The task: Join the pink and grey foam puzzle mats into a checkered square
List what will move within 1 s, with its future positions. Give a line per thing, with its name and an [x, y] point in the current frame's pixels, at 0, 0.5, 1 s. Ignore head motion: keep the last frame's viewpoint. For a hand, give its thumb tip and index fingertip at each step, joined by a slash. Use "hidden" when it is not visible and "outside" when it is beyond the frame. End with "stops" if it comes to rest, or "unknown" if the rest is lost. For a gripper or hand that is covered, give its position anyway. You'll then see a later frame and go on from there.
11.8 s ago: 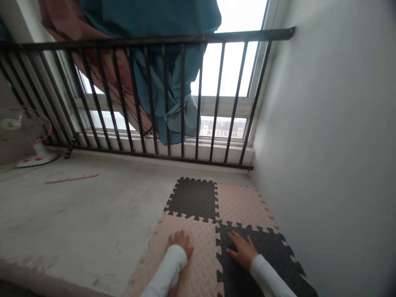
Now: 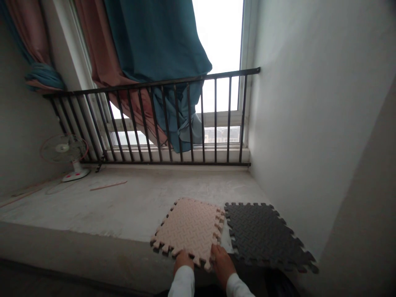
right hand: [217, 262]/[209, 246] [213, 252]/[206, 242] [215, 253]/[206, 243]

